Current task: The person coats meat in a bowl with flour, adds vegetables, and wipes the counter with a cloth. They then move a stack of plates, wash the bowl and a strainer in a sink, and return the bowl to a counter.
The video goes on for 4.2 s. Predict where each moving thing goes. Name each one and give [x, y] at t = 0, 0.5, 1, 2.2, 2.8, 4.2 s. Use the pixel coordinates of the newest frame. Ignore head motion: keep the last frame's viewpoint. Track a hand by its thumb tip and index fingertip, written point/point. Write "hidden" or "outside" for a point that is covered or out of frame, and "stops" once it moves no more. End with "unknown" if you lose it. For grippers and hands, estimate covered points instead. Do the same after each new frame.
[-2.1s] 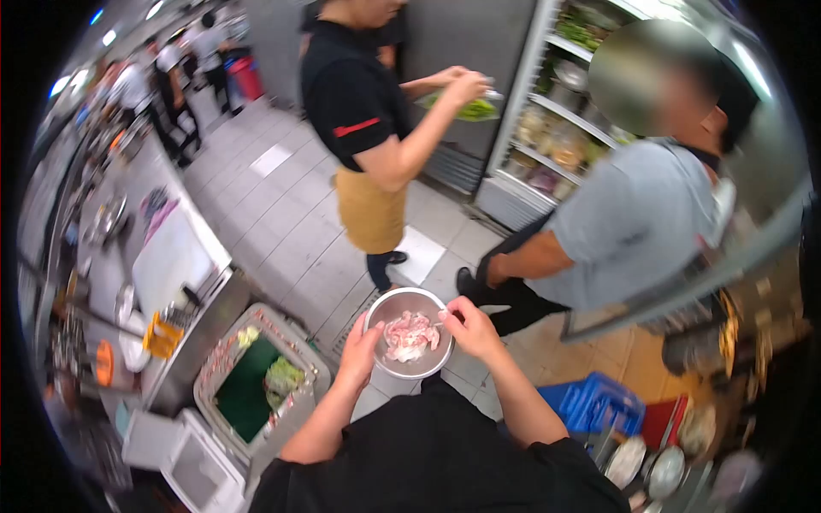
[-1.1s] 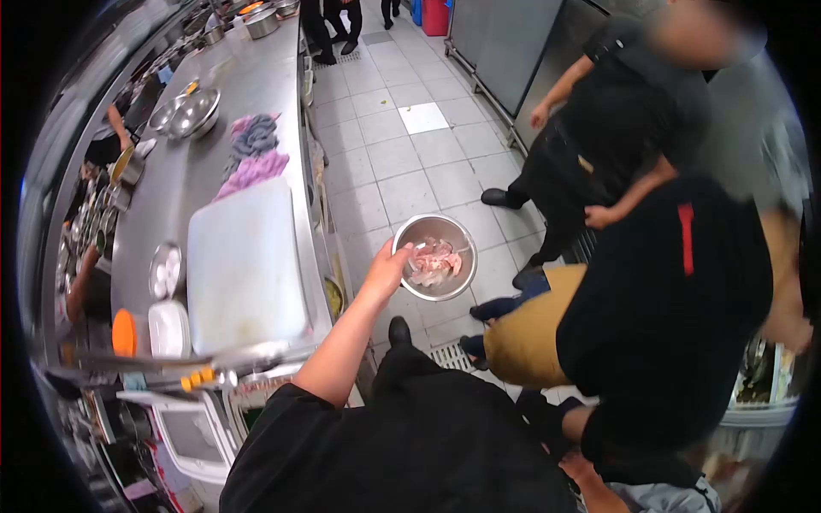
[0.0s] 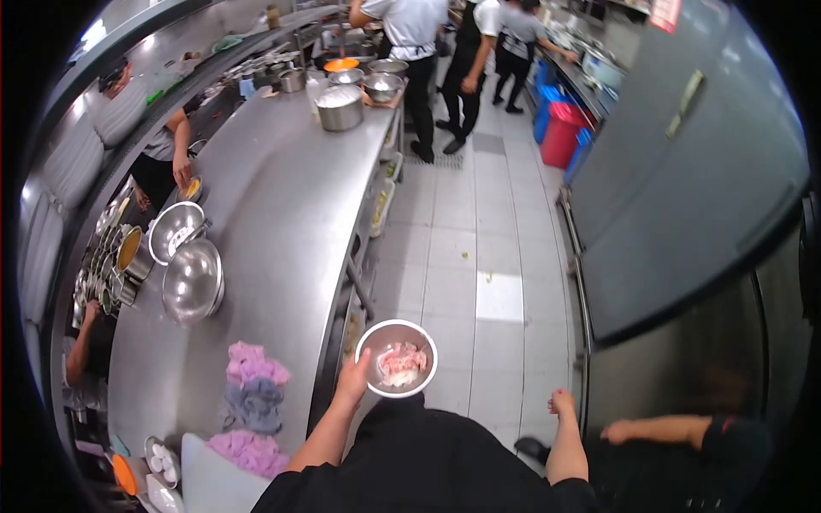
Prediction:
small steel bowl of meat: [396, 359] [412, 156] [382, 54] [380, 105] [366, 94] [393, 152]
left hand: [366, 347]/[375, 346] [396, 155]/[394, 155] [376, 58]/[373, 58] [386, 104]/[377, 110] [367, 94]/[358, 100] [404, 156]/[396, 167]
right hand: [552, 390]/[550, 391] [518, 311]/[520, 314] [516, 183]/[516, 186] [354, 110]/[347, 116] [339, 104]/[331, 110] [399, 154]/[390, 165]

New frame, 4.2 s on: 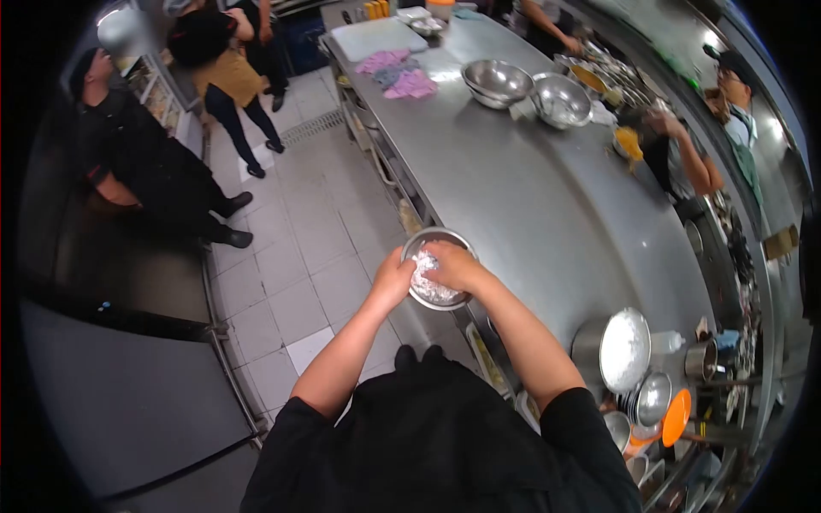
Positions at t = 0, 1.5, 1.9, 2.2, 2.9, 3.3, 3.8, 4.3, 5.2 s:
small steel bowl of meat: [439, 269] [280, 123] [323, 178] [346, 189] [359, 196] [357, 195] [351, 189] [353, 190] [359, 194]
clear plastic bag of yellow food: [409, 215] [409, 215] [409, 215] [407, 206] [420, 216] [423, 217] [429, 219] [424, 217] [403, 205]
pale yellow food chunk: hidden hidden hidden hidden [425, 212] [378, 212] [372, 206] [374, 207] [380, 209]
left hand: [411, 260]/[414, 249] [298, 172]/[302, 170] [327, 212]/[329, 210] [351, 216]/[352, 212] [370, 211]/[374, 208] [370, 211]/[374, 209] [363, 204]/[366, 202] [366, 206]/[369, 204] [372, 207]/[376, 205]
right hand: [428, 273]/[423, 246] [306, 172]/[312, 158] [335, 219]/[335, 207] [393, 208]/[397, 203] [424, 213]/[433, 213] [426, 206]/[436, 200] [436, 199]/[447, 201] [434, 199]/[443, 201] [399, 208]/[403, 205]

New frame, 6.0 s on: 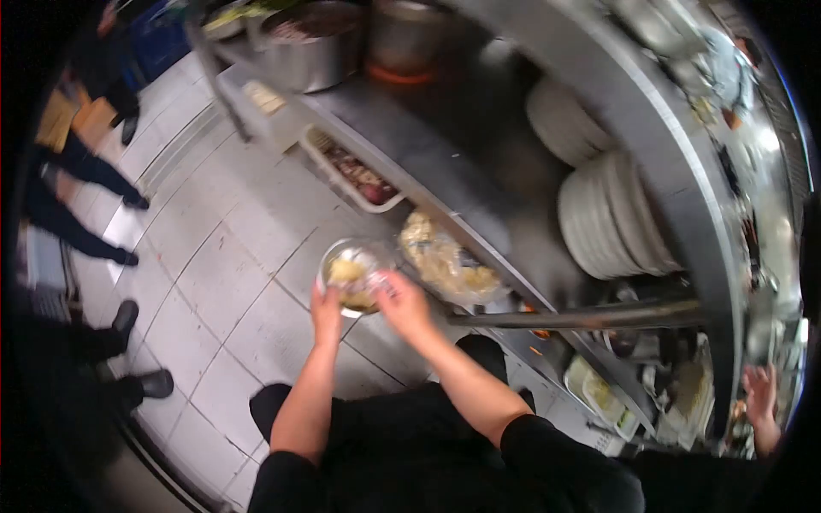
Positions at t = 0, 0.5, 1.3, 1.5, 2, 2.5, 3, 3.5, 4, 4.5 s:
small steel bowl of meat: [354, 276] outside hidden hidden hidden hidden hidden hidden hidden hidden
pale yellow food chunk: [344, 271] [392, 235] hidden hidden hidden hidden hidden hidden hidden hidden
pale yellow food chunk: [358, 299] [405, 285] hidden hidden hidden hidden hidden hidden hidden hidden
left hand: [333, 285]/[329, 270] [283, 478]/[280, 450] unknown
right hand: [373, 287]/[374, 272] outside/[469, 462] unknown

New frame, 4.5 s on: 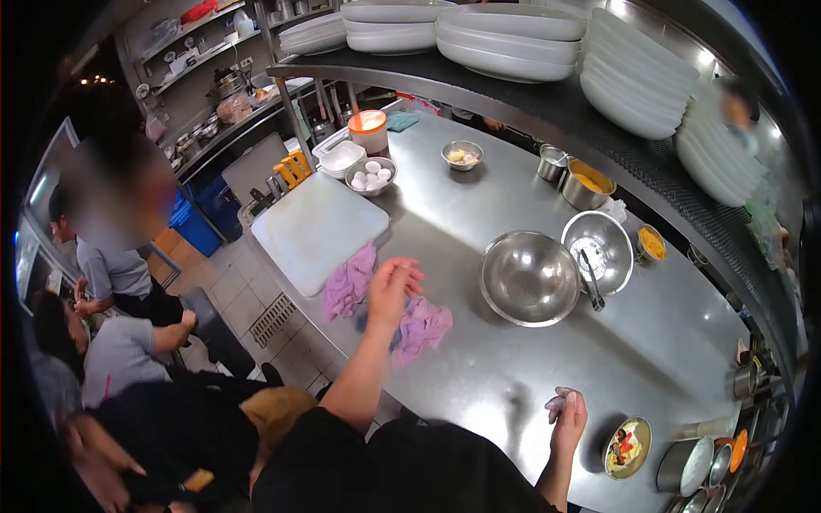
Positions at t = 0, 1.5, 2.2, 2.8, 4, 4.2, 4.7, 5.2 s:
white oval plate: hidden [329, 10] [281, 131] [484, 201] [494, 183] stops
large steel mixing bowl: [530, 278] [530, 278] [530, 278] [530, 278] [532, 272] [533, 252] stops
left hand: [406, 260]/[416, 262] outside [197, 120]/[215, 116] [486, 186]/[469, 181] [501, 300]/[506, 299] [528, 305]/[528, 307] [599, 424]/[595, 429] [627, 451]/[620, 450]
right hand: [573, 390]/[558, 390] [470, 375]/[463, 371] [469, 374]/[465, 369] [455, 442]/[452, 434] outside/[566, 512] outside outside [708, 512]/[707, 509]

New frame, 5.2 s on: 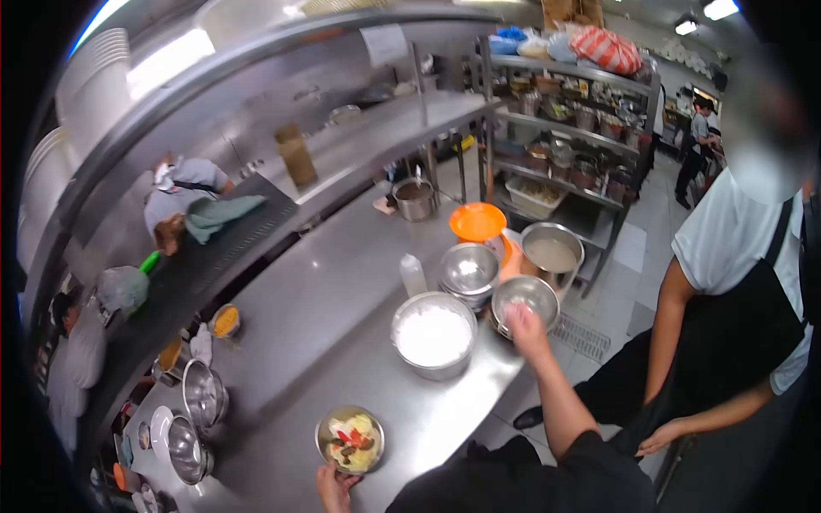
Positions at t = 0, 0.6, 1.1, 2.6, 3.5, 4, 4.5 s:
steel bowl of mixed vegetables: [350, 440] [350, 438] [349, 438] [318, 468] [267, 471] stops
left hand: [330, 457]/[335, 458] [340, 456]/[343, 458] [345, 457]/[347, 457] [314, 495]/[320, 496] outside outside outside
right hand: [508, 309]/[504, 307] [546, 264]/[544, 261] [544, 259]/[543, 257] [544, 245]/[544, 241] [337, 451]/[321, 438] outside outside

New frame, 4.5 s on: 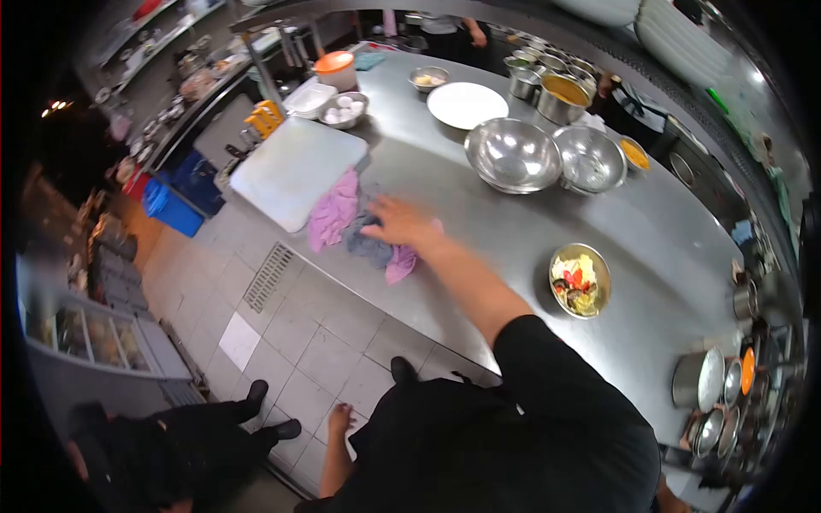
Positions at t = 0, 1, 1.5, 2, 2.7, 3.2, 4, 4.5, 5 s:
steel bowl of mixed vegetables: [579, 281] [579, 281] [579, 281] [579, 281] [578, 280] [579, 280] [581, 280] [599, 291] [684, 297]
bunched gray and pink cloths: [389, 244] [650, 395] [634, 344] stops
left hand: [352, 404]/[349, 401] [403, 347]/[399, 341] [429, 360]/[420, 359] [465, 242]/[458, 234] [464, 239]/[458, 227] unknown
right hand: [368, 234]/[372, 204] [648, 391]/[657, 390] [660, 344]/[670, 335] [636, 328]/[652, 323] [598, 306]/[597, 309] [592, 310]/[589, 318] [594, 311]/[588, 320] [613, 323]/[610, 332] [681, 325]/[676, 328]

